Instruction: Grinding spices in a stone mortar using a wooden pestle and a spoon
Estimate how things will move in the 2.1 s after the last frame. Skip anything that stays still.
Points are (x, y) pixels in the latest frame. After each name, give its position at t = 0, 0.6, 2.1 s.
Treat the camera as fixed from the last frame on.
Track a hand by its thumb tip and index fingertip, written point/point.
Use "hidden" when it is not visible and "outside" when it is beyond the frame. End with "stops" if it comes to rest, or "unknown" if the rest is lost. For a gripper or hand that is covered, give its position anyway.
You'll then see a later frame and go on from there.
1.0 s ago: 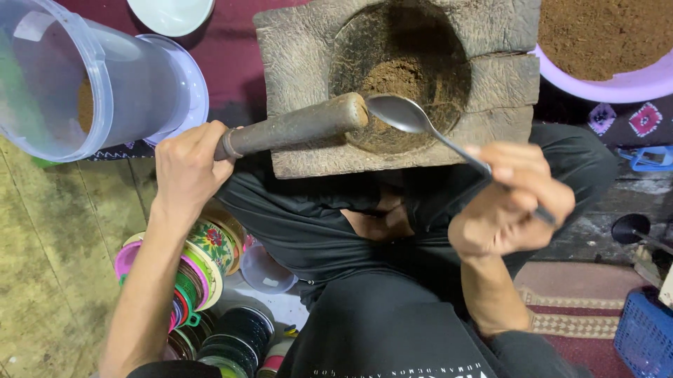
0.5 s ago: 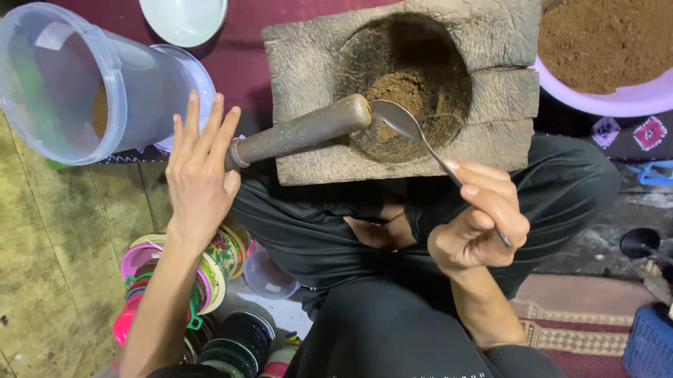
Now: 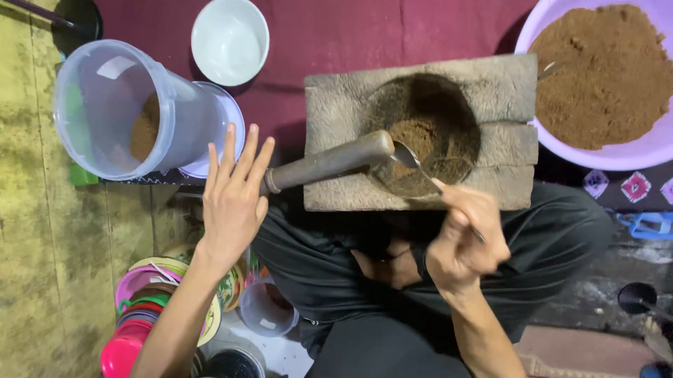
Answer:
metal spoon: (430, 181) (453, 183) (438, 202)
left hand: (256, 192)/(272, 137) (255, 194)/(269, 140) (254, 198)/(266, 149)
right hand: (462, 215)/(448, 200) (479, 232)/(464, 210) (467, 241)/(452, 221)

